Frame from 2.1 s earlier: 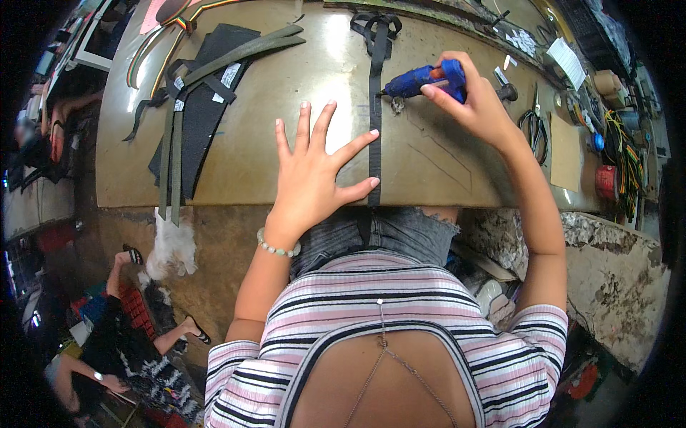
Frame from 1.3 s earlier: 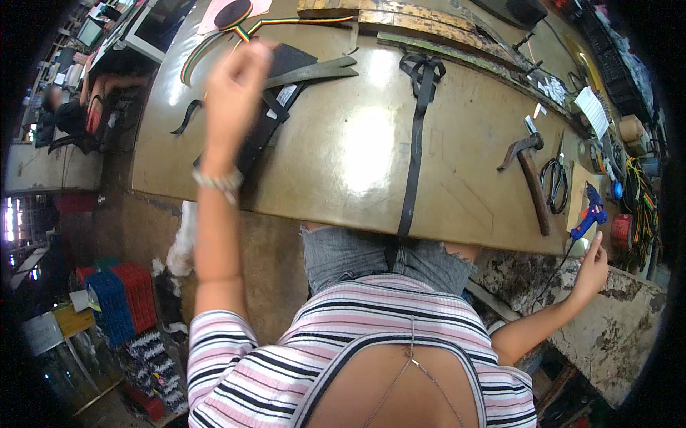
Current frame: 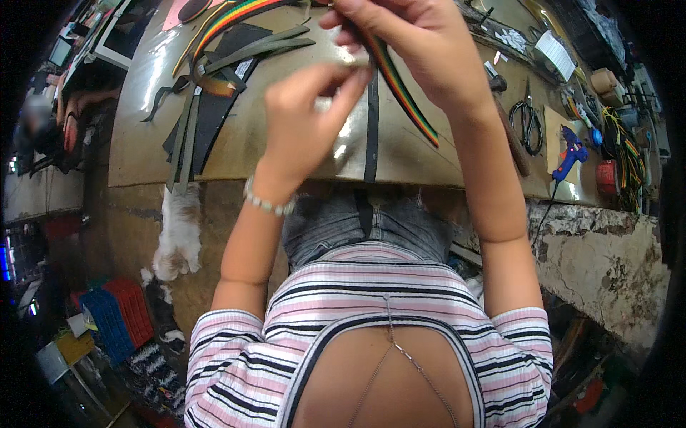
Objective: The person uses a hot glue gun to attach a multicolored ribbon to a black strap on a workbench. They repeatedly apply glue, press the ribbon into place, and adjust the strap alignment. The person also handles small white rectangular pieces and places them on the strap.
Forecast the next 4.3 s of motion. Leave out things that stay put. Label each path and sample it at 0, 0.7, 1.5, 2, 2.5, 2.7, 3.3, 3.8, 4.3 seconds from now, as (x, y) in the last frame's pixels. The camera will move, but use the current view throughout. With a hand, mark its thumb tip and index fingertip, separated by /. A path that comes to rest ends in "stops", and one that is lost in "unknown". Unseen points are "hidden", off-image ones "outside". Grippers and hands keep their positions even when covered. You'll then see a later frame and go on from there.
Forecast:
blue hot glue gun: (571, 151) (571, 151) (571, 151) (571, 151) (571, 151) (574, 143) (423, 72) (423, 90) (580, 149)
long black strap: (373, 112) (375, 106) (373, 102) (377, 87) stops
multicolored striped ribbon: (359, 21) (376, 98) (373, 105) (363, 105) (350, 103) (360, 103) (372, 104) (372, 102) (359, 102)
left hand: (354, 86)/(350, 80) (369, 188)/(372, 174) (371, 190)/(375, 174) (329, 114)/(347, 99) (349, 119)/(365, 100) (350, 116)/(364, 100) (351, 119)/(366, 101) (353, 118)/(365, 102) (345, 122)/(356, 107)
right hand: (348, 1)/(330, 11) (382, 96)/(380, 86) (380, 100)/(381, 96) (380, 108)/(379, 99) (549, 138)/(553, 156) (566, 133)/(586, 141) (415, 86)/(430, 57) (411, 108)/(428, 78) (582, 141)/(588, 155)

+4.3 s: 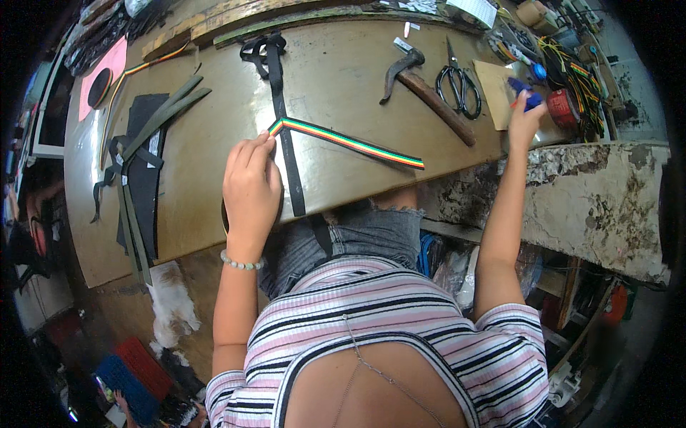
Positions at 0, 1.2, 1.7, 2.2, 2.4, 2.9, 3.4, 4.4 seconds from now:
long black strap: (280, 112) (280, 112) (280, 112) (280, 112) (280, 112) (280, 112) (279, 130) (280, 131)
multicolored striped ribbon: (283, 122) (284, 133) (287, 139) (288, 140) stops
small black-and-white label: hidden (318, 128) (320, 117) (305, 130) (294, 137) (294, 136) (290, 141) hidden
left hand: (265, 160)/(270, 142) (277, 192)/(277, 156) (276, 189)/(276, 161) (277, 190)/(279, 164) (279, 191)/(278, 165) (305, 227)/(293, 171) (299, 226)/(296, 162) (308, 210)/(290, 184)
right hand: (524, 84)/(535, 96) (328, 144)/(320, 130) (327, 130)/(322, 122) (309, 130)/(309, 125) (297, 140)/(295, 133) (296, 139)/(295, 131) (295, 146)/(292, 138) (293, 146)/(291, 138)

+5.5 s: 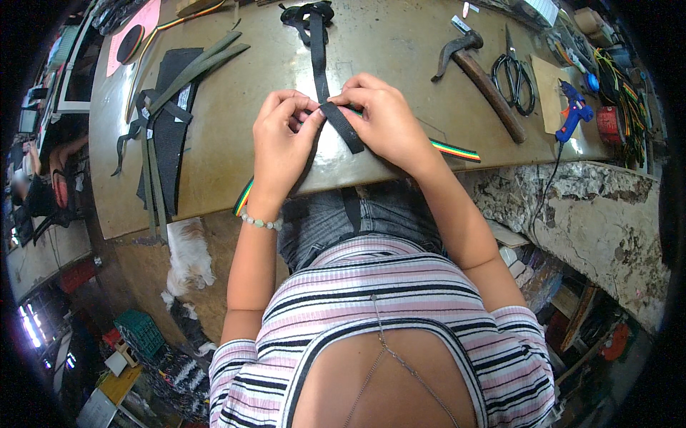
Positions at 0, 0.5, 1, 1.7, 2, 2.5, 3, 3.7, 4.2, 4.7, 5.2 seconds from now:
long black strap: (323, 94) (323, 92) (327, 89) (320, 79) (320, 82) (321, 88) (321, 88) (312, 60) (352, 78) (328, 92) (338, 98)
multicolored striped ribbon: (327, 107) (321, 108) (336, 108) (333, 103) (334, 104) (329, 107) (329, 106) (305, 84) (346, 108) (339, 105) (334, 109)
wooden-handled hammer: (483, 82) (483, 82) (483, 82) (483, 82) (483, 82) (486, 73) (387, 102) (452, 65) stops
left hand: (319, 115)/(313, 108) (320, 113)/(312, 105) (329, 113)/(316, 107) (328, 114)/(328, 93) (329, 114)/(327, 94) (306, 130)/(306, 101) (299, 130)/(294, 116) (301, 111)/(314, 111) (324, 119)/(313, 115) (323, 127)/(319, 114) (321, 124)/(326, 102)
right hand: (341, 113)/(334, 102) (341, 114)/(336, 103) (327, 84)/(319, 72) (367, 118)/(344, 102) (367, 123)/(346, 105) (483, 78)/(499, 70) (367, 126)/(386, 129) (369, 71)/(347, 92) (349, 107)/(342, 110) (366, 126)/(334, 96) (360, 125)/(346, 114)

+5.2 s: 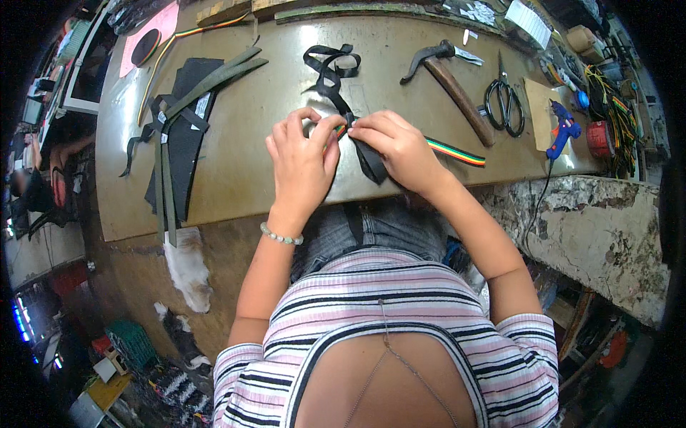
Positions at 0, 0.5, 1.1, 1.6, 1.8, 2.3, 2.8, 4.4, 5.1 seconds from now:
blue hot glue gun: (564, 128) (564, 128) (564, 128) (564, 128) (564, 128) (564, 128) (521, 80) (561, 131) (561, 131)
long black strap: (348, 118) (352, 132) (364, 123) (346, 110) (345, 110) (352, 114) stops
small stack of white labels: (467, 55) (467, 55) (467, 55) (467, 55) (467, 55) (467, 55) (467, 55) (467, 55) (380, 126)
left hand: (332, 142)/(338, 121) (327, 139)/(340, 109) (331, 139)/(342, 120) (332, 139)/(335, 125) (333, 139)/(333, 125) (332, 145)/(330, 131) (336, 146)/(340, 134) (332, 141)/(342, 126) (345, 159)/(341, 142)
right hand: (369, 144)/(357, 133) (382, 160)/(366, 155) (380, 120)/(367, 103) (357, 89)/(339, 79) (354, 87)/(338, 80) (556, 152)/(560, 157) (520, 100)/(527, 81) (540, 99)/(541, 105) (385, 132)/(374, 121)

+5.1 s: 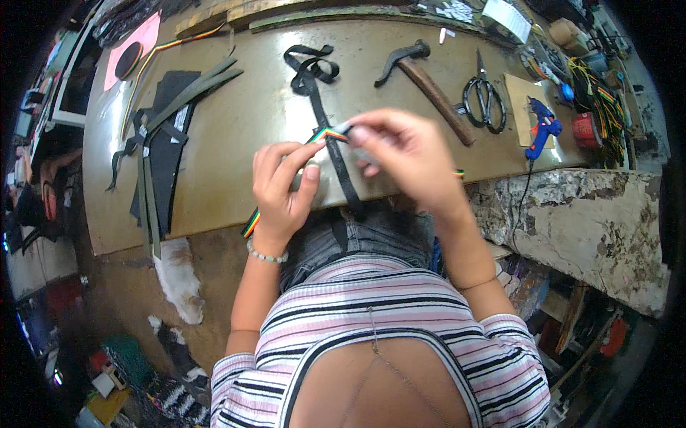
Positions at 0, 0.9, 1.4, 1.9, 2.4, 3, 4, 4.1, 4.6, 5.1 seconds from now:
small black-and-white label: (343, 128) (325, 152) (298, 141) (324, 151) (324, 139) (331, 143) (331, 134) (329, 132) (324, 128) (325, 134)
small stack of white labels: (352, 131) (448, 24) (435, 44) stops
left hand: (319, 165)/(315, 148) (318, 148)/(317, 153) (282, 137)/(282, 131) (311, 144)/(312, 138) (314, 138)/(314, 136) (323, 143)/(324, 133) (320, 139)/(316, 135) (320, 136)/(315, 133) (318, 130)/(311, 133) (318, 138)/(307, 141)
right hand: (357, 136)/(346, 125) (453, 26)/(452, 23) (302, 166)/(302, 145) (318, 144)/(316, 146) (330, 138)/(324, 132) (337, 144)/(331, 135) (336, 132)/(340, 127) (333, 129)/(339, 126) (327, 125)/(334, 122) (331, 134)/(336, 130)

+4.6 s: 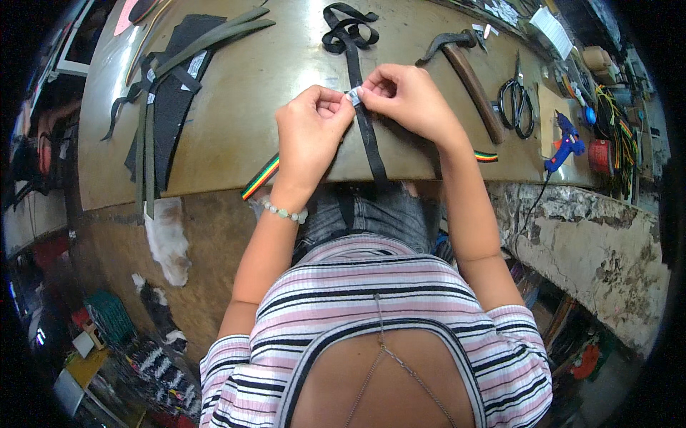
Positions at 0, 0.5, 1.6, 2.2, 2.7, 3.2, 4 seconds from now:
long black strap: (356, 81) (356, 81) (356, 81) (377, 106) (377, 101) (374, 101) (363, 69)
multicolored striped ribbon: (357, 95) (356, 101) (365, 111) (361, 114) (361, 112) stops
small black-and-white label: (355, 96) (354, 103) (360, 111) (356, 111) (352, 112) (353, 111) hidden
left hand: (349, 97)/(340, 99) (348, 106)/(334, 108) (351, 122)/(349, 112) (352, 121)/(350, 114) (356, 120)/(351, 115) (362, 119)/(351, 119) (360, 120)/(361, 103)
right hand: (359, 94)/(366, 92) (361, 104)/(366, 101) (409, 130)/(416, 117) (382, 97)/(368, 88) (370, 96)/(366, 88) (373, 96)/(366, 89) (447, 43)/(462, 26)

